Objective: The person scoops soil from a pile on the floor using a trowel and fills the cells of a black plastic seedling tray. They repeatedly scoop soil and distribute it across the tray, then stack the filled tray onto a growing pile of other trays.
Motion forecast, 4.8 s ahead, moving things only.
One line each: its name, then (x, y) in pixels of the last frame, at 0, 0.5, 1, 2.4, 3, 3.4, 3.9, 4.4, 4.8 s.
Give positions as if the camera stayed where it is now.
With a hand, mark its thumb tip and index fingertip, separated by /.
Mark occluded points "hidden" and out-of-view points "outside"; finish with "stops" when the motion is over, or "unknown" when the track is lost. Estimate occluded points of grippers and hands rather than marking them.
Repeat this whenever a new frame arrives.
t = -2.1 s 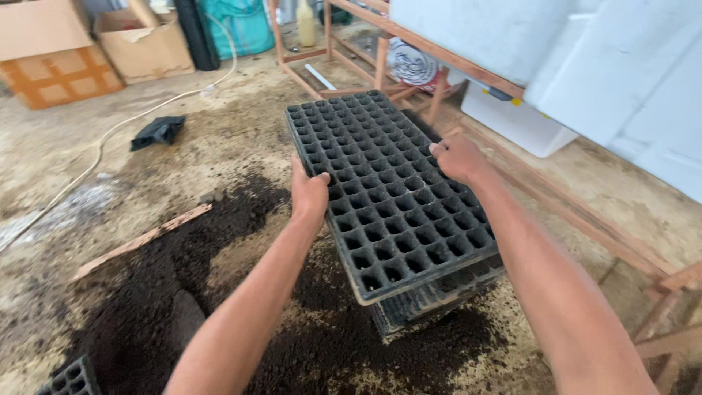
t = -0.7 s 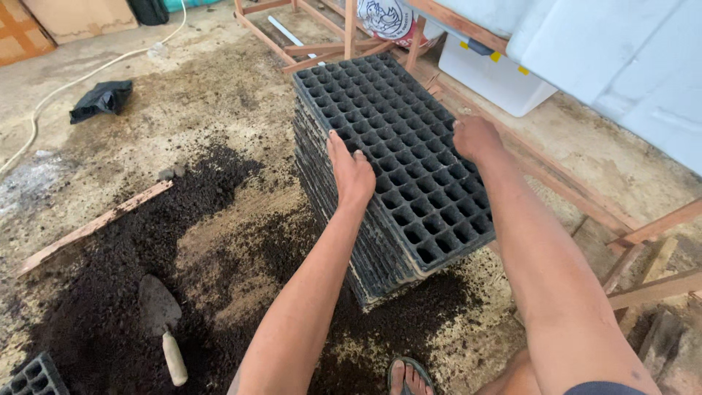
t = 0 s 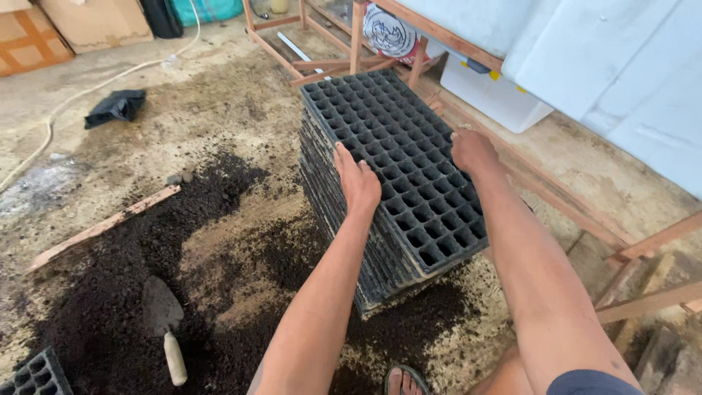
black plastic seedling tray: (397, 159) (401, 159) (422, 169) stops
trowel with wooden handle: (165, 320) (165, 320) (165, 320) (148, 237) (177, 233) (163, 307) (157, 313) (188, 204) (285, 117)
left hand: (361, 165)/(339, 145) (309, 160)/(292, 146) (192, 240)/(192, 216) (48, 349)/(53, 329) (59, 336)/(61, 319) (55, 339)/(56, 322) (72, 328)/(68, 317) (135, 301)/(131, 293) (176, 289)/(170, 279)
right hand: (456, 134)/(456, 133) (425, 124)/(435, 120) (293, 169)/(299, 152) (181, 259)/(184, 247) (211, 259)/(214, 251) (188, 317)/(187, 311) (198, 319)/(199, 311) (250, 212)/(253, 209) (340, 132)/(341, 139)

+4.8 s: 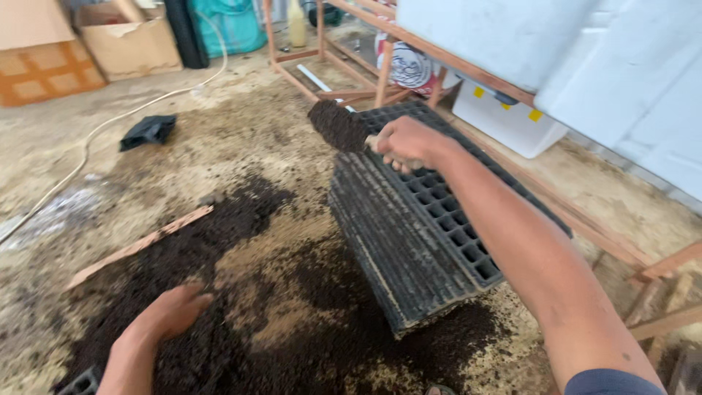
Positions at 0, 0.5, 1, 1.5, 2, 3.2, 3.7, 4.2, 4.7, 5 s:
trowel with wooden handle: (347, 131) (458, 83) (447, 96) (462, 96) (466, 96) (461, 95) (478, 94) (469, 100) (446, 92) (438, 98)
left hand: (211, 297)/(203, 289) (205, 310)/(198, 302) (199, 310)/(192, 302) (218, 301)/(213, 292) (266, 278)/(262, 263) (247, 288)/(244, 274) (249, 287)/(249, 271) (243, 291)/(239, 277) (239, 292)/(236, 278) (237, 291)/(233, 279)
right hand: (377, 148)/(377, 154) (459, 114)/(459, 125) (460, 133)/(457, 120) (469, 128)/(457, 121) (465, 119)/(459, 113) (460, 130)/(454, 121) (473, 120)/(476, 125) (449, 123)/(457, 144) (441, 131)/(445, 129) (447, 140)/(442, 125)

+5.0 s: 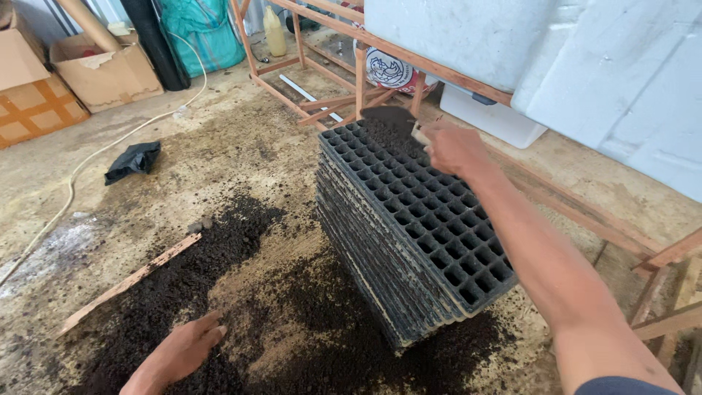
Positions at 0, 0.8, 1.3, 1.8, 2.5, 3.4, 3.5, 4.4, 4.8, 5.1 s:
trowel with wooden handle: (397, 123) (395, 115) (386, 117) (434, 108) (383, 116) (408, 143) (404, 145) (373, 117) (403, 110) (416, 134)
left hand: (223, 328)/(220, 314) (209, 338)/(212, 318) (204, 341)/(203, 325) (209, 337)/(209, 316) (209, 335)/(212, 318) (209, 334)/(211, 315) (208, 334)/(211, 315) (195, 343)/(197, 326) stops
right hand: (427, 149)/(421, 134) (417, 141)/(408, 127) (421, 144)/(412, 124) (450, 130)/(450, 116) (410, 147)/(405, 128) (425, 144)/(430, 162) (416, 148)/(424, 175) (413, 145)/(402, 126) (444, 134)/(432, 124) (430, 136)/(437, 153)

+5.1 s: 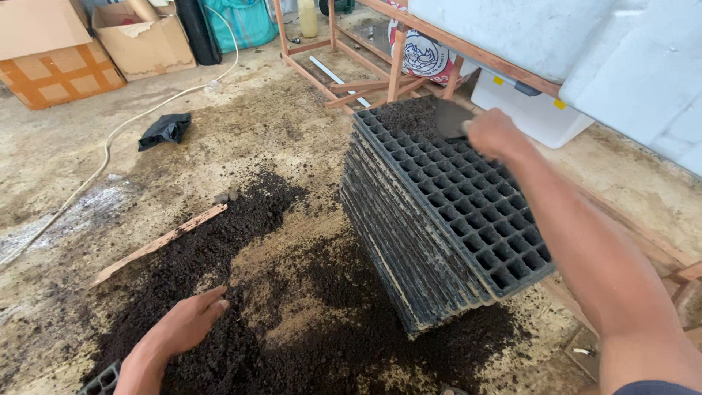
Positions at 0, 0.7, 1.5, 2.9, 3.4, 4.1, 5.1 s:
trowel with wooden handle: (455, 122) (400, 89) (473, 112) (362, 108) (256, 162) (237, 277) (176, 329)
left hand: (224, 304)/(226, 288) (226, 304)/(225, 288) (219, 304)/(222, 290) (192, 312)/(201, 295) (155, 341)/(168, 318) (78, 387)/(90, 357) (74, 390)/(82, 365)
right hand: (470, 125)/(475, 143) (416, 134)/(421, 99) (486, 135)/(494, 137) (387, 136)/(392, 132) (286, 206)/(294, 198) (249, 296)/(262, 285) (202, 336)/(214, 320)

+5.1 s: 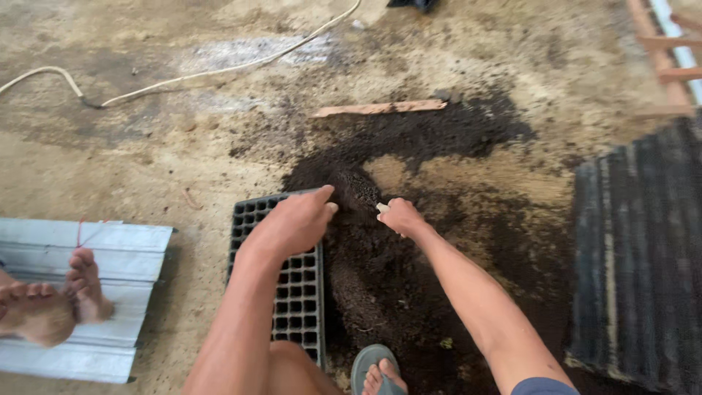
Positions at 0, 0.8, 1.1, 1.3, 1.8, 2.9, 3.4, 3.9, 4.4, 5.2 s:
trowel with wooden handle: (362, 194) outside outside outside outside outside outside outside outside outside
left hand: (326, 206)/(329, 187) (410, 198)/(408, 185) (430, 203)/(427, 197) (443, 203)/(446, 187) (453, 207)/(452, 192) (460, 208)/(462, 192) (458, 207)/(458, 192) (459, 214)/(459, 198) (453, 210)/(453, 194) (446, 211)/(442, 196)
right hand: (379, 213)/(389, 206) outside outside outside outside outside outside outside outside outside

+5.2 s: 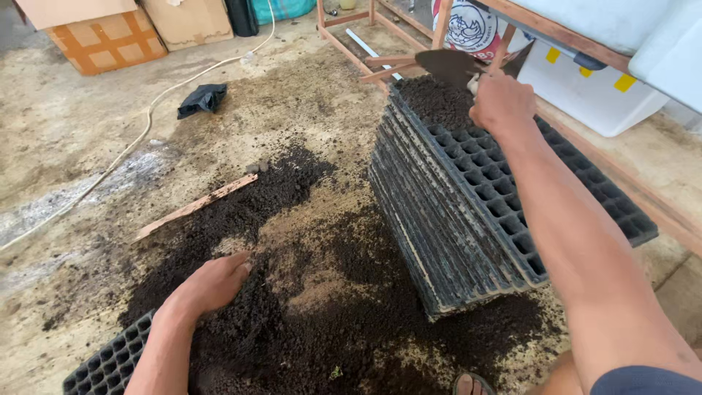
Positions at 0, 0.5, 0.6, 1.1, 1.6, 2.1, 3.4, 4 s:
trowel with wooden handle: (454, 70) (451, 84) (458, 85) (445, 76) (442, 96) (423, 89) (486, 95) (480, 77)
right hand: (478, 106)/(493, 62) (497, 107)/(488, 93) (512, 103)/(501, 89) (485, 103)/(481, 97) (496, 105)/(483, 91) (468, 107)/(463, 110) (529, 129)/(526, 118) (521, 125)/(522, 89)

